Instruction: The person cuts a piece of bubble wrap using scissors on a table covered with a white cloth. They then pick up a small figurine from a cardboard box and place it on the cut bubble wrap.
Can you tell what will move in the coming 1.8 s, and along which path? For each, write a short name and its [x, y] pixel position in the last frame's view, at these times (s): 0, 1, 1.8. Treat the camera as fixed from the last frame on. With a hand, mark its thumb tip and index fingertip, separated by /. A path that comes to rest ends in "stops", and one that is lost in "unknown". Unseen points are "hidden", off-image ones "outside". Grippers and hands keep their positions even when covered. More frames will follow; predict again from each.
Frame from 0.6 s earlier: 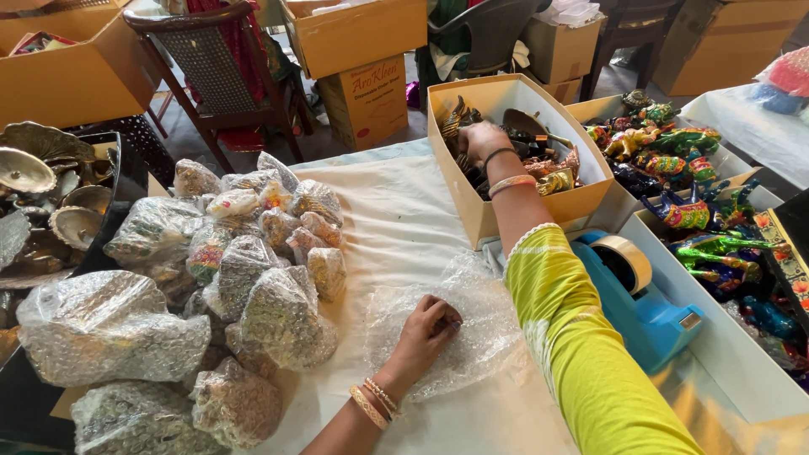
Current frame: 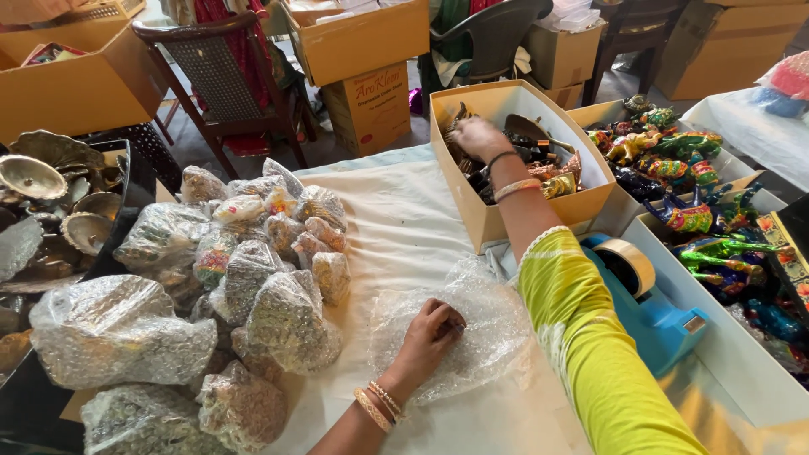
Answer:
dark metal figurine with flat black base: [526, 150] [526, 150] [473, 145]
right hand: [448, 134]/[455, 133] [548, 124]/[550, 123] [478, 144]/[477, 110]

